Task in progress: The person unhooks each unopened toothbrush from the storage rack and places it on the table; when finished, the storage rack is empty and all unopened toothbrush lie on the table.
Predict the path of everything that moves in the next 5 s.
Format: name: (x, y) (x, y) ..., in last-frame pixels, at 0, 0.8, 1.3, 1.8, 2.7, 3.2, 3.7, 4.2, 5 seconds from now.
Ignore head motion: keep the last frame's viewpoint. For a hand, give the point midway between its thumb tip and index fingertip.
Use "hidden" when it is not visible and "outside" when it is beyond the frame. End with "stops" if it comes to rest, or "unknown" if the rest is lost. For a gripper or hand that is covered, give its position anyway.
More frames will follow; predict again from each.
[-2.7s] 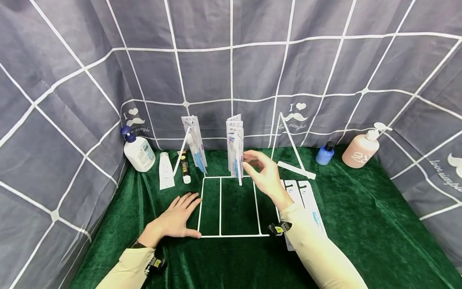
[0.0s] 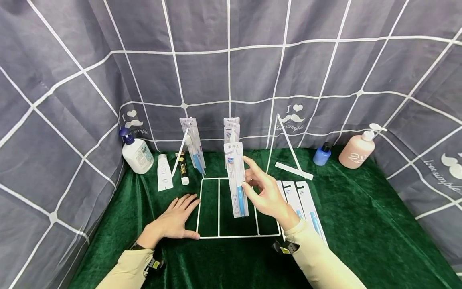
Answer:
packaged blue toothbrush: (237, 180) (242, 203) (247, 219) (298, 208) (335, 200) (332, 207) (330, 215) (329, 216) (326, 217)
right hand: (246, 172) (250, 194) (254, 209) (309, 200) (342, 188) (334, 194) (331, 200) (331, 203) (333, 206)

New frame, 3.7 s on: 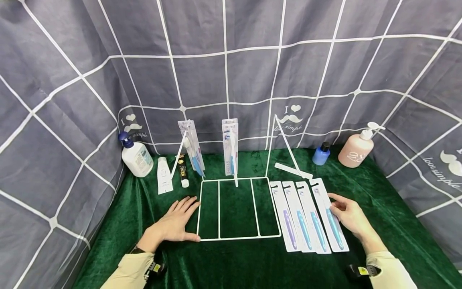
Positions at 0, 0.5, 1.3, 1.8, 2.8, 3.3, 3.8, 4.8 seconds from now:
right hand: (331, 200) (331, 202) (334, 205) (328, 197) (268, 165) (252, 154) (242, 147) (241, 145)

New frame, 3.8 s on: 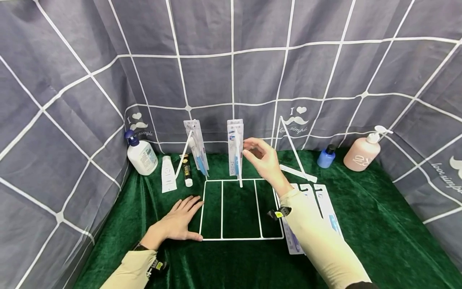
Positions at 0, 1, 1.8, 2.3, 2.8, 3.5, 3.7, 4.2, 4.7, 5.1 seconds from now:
packaged blue toothbrush: (235, 149) (237, 155) (238, 159) (240, 168) (242, 178) (246, 195) (247, 200) (249, 210) (278, 214) (318, 212)
right hand: (247, 147) (246, 146) (247, 149) (249, 158) (251, 169) (253, 186) (254, 191) (259, 204) (290, 209) (331, 206)

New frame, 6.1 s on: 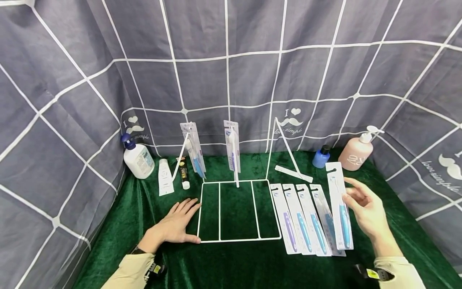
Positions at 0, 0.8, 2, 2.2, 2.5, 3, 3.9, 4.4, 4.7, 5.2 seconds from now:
packaged blue toothbrush: (340, 206) (345, 216) (344, 220) stops
right hand: (346, 188) (346, 195) (346, 201) (346, 203) (346, 198) (307, 189) (255, 163) (244, 150) (240, 148) (235, 149)

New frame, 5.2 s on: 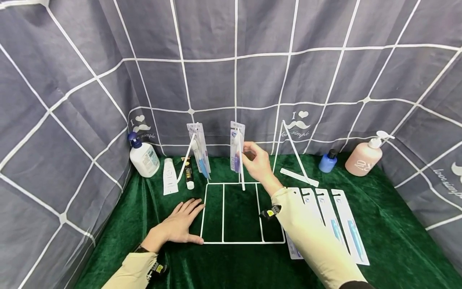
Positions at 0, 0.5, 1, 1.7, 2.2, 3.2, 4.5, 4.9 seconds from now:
packaged purple toothbrush: (237, 148) (236, 151) (237, 154) (241, 164) (243, 174) (246, 200) (305, 209) (352, 196)
right hand: (241, 151) (245, 148) (247, 148) (249, 157) (251, 167) (255, 193) (317, 206) (364, 191)

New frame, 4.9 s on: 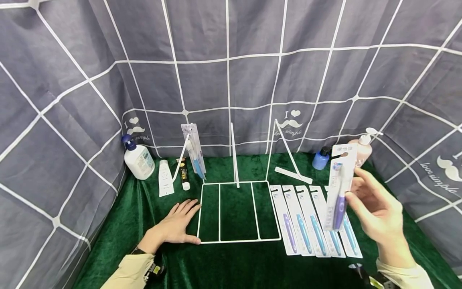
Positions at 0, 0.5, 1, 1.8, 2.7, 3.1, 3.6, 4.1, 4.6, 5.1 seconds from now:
packaged purple toothbrush: (340, 188) (359, 192) (360, 205) (363, 218) (359, 220) stops
right hand: (354, 185) (370, 184) (366, 192) (365, 205) (368, 210) (347, 195) (296, 189) (247, 174) (214, 161) (200, 160)

